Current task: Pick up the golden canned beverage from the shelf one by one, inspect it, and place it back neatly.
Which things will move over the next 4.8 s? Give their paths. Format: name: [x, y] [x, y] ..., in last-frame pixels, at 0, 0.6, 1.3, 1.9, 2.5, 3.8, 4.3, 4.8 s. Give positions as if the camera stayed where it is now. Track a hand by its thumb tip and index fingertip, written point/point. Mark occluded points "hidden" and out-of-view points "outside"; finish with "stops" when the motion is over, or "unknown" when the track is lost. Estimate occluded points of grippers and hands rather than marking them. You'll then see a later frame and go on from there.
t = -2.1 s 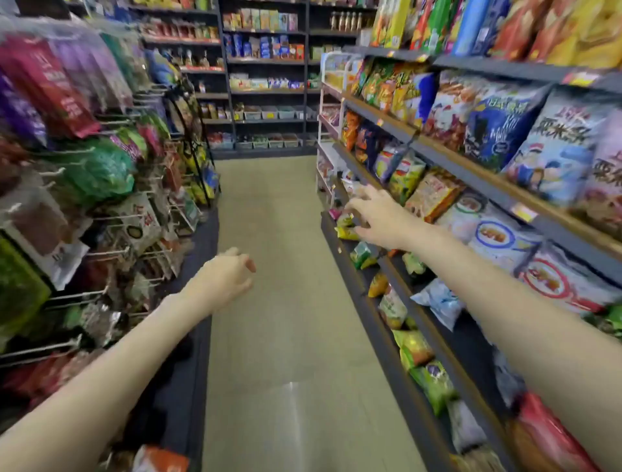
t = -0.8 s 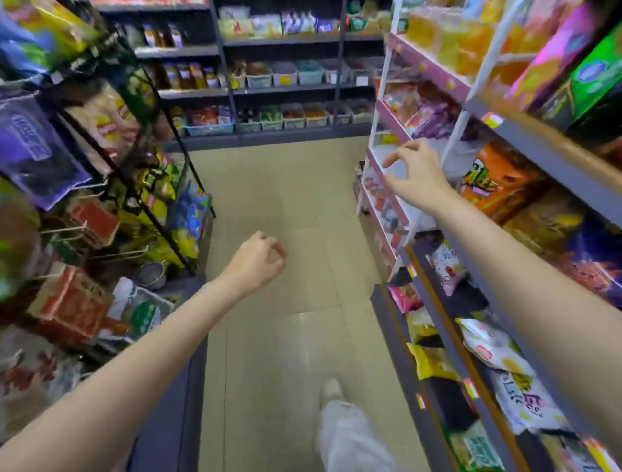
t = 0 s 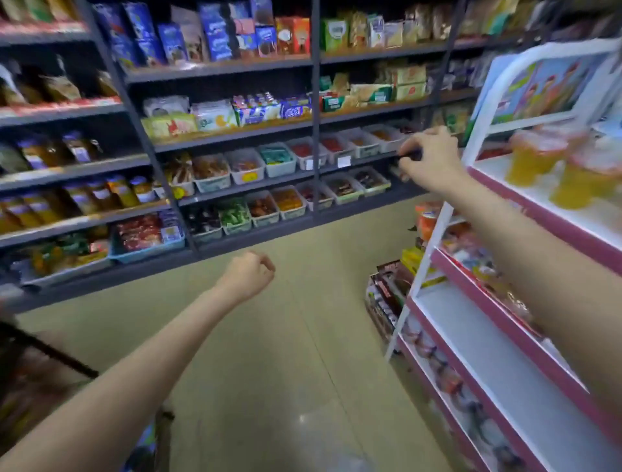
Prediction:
left hand: [268, 268]/[273, 266] [321, 100]/[324, 103] [401, 39]/[403, 42] outside outside outside outside outside
right hand: [404, 157]/[399, 151] [379, 71]/[380, 75] [449, 31]/[452, 35] [491, 8]/outside outside outside outside outside

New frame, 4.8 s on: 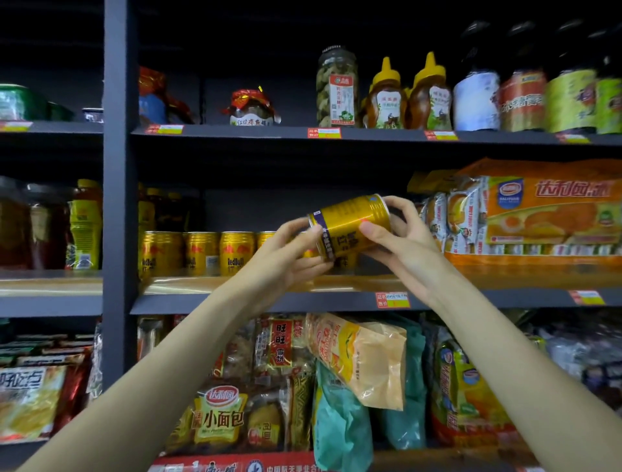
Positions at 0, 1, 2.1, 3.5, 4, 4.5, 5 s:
gold Red Bull can: [350, 227] [345, 232] [390, 245] [390, 245] hidden hidden hidden
gold Red Bull can: [344, 254] [344, 254] [344, 254] [337, 230] [357, 222] [358, 235] [360, 228]
left hand: [323, 234]/[321, 220] [337, 275]/[331, 229] [316, 249]/[305, 230] [343, 257]/[318, 198] [333, 238]/[345, 240] [352, 265]/[339, 199] [348, 264]/[346, 207]
right hand: [363, 227]/[372, 202] [337, 253]/[368, 185] [353, 228]/[365, 207] [355, 214]/[343, 226] [366, 228]/[377, 194] [384, 218]/[378, 210] [385, 220]/[383, 205]

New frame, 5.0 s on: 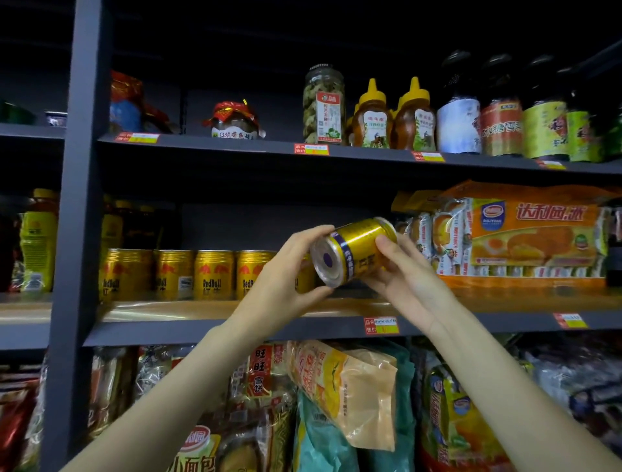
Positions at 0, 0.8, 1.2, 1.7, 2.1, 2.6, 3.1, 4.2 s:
gold Red Bull can: [354, 252] [393, 266] [401, 272] stops
gold Red Bull can: hidden [327, 270] [327, 270] [332, 272] [378, 226] [368, 242] [356, 245] [377, 243]
left hand: [336, 288]/[336, 227] [306, 271]/[302, 253] [301, 272]/[300, 253] [302, 271]/[302, 253] [312, 268]/[306, 245] [343, 251]/[344, 257] [357, 269]/[329, 195] [324, 281]/[323, 248]
right hand: [376, 241]/[373, 225] [371, 252]/[388, 239] [326, 256]/[328, 228] [317, 262]/[324, 248] [377, 210]/[389, 200] [379, 230]/[384, 224] [377, 232]/[354, 244] [345, 265]/[382, 209]

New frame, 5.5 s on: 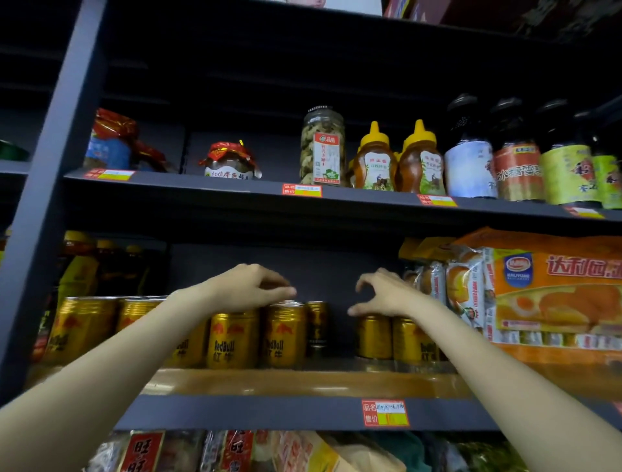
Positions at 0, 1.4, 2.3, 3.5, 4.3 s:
gold Red Bull can: [317, 323] [333, 333] [344, 334] [312, 336] [379, 309]
left hand: [296, 291]/[293, 282] [310, 331]/[305, 298] [313, 364]/[312, 310] [289, 373]/[292, 301] [288, 339]/[291, 303]
right hand: [346, 311]/[354, 289] [313, 334]/[324, 306] [356, 355]/[368, 287] [335, 359]/[360, 275] [349, 336]/[391, 266]

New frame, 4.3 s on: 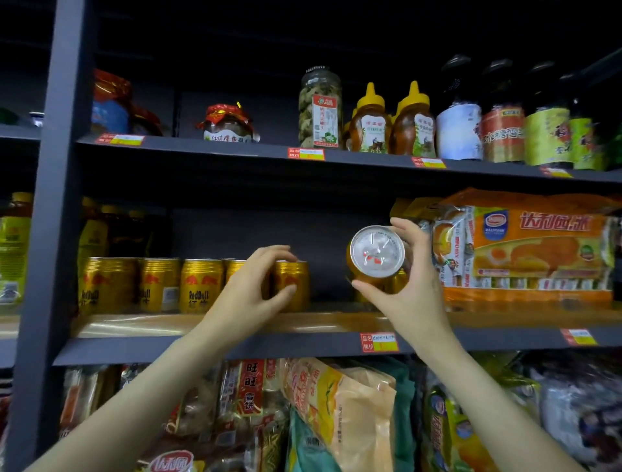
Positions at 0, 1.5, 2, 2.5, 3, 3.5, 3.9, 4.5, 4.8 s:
gold Red Bull can: [395, 285] [395, 285] [395, 285] [395, 285] [395, 285] [395, 285] [390, 283] [352, 285] [340, 285]
gold Red Bull can: [363, 287] [363, 287] [363, 287] [363, 287] [363, 287] [327, 282] [320, 281] stops
gold Red Bull can: [377, 258] hidden hidden [325, 283] [323, 282] hidden hidden hidden hidden
left hand: [298, 287]/[299, 256] [273, 277]/[274, 264] stops
right hand: [351, 282]/[388, 222] [330, 272]/[330, 248] [367, 280]/[364, 257] [327, 270]/[328, 260] [332, 270]/[337, 251] [320, 277]/[318, 256] [366, 259]/[373, 244] [332, 284]/[331, 260] [327, 285]/[326, 260]

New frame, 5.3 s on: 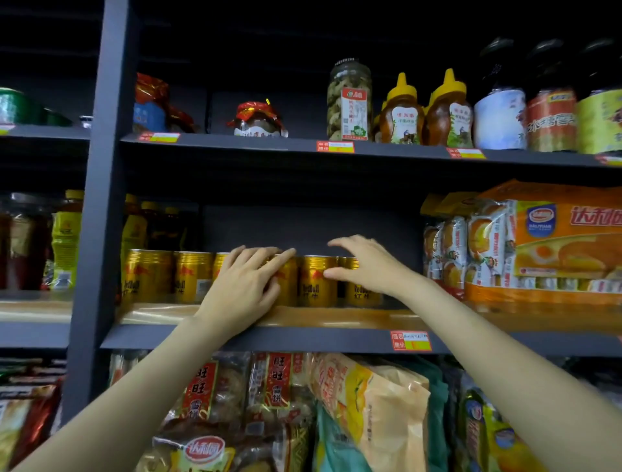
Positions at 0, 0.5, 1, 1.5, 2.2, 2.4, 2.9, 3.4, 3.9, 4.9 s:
gold Red Bull can: [319, 280] [330, 265] [318, 254] [319, 259] [318, 261] [337, 260] [370, 253] [419, 246] [413, 281] [410, 281]
gold Red Bull can: hidden hidden hidden hidden hidden hidden [318, 277] [318, 277] [318, 277] [339, 232]
left hand: [277, 276]/[287, 252] [279, 276]/[292, 248] [323, 271]/[287, 224] [316, 298]/[303, 220] [302, 300]/[293, 238] [299, 295]/[305, 256] [292, 272]/[305, 248] [301, 264]/[302, 259] [301, 262]/[295, 248] [276, 243]/[280, 252]
right hand: [322, 267]/[327, 240] [322, 257]/[344, 238] [353, 260]/[341, 267] [353, 258]/[334, 261] [314, 255]/[334, 242] [317, 269]/[352, 229] [370, 232]/[384, 225] [427, 217]/[406, 222] [393, 272]/[417, 253] [328, 232]/[343, 192]

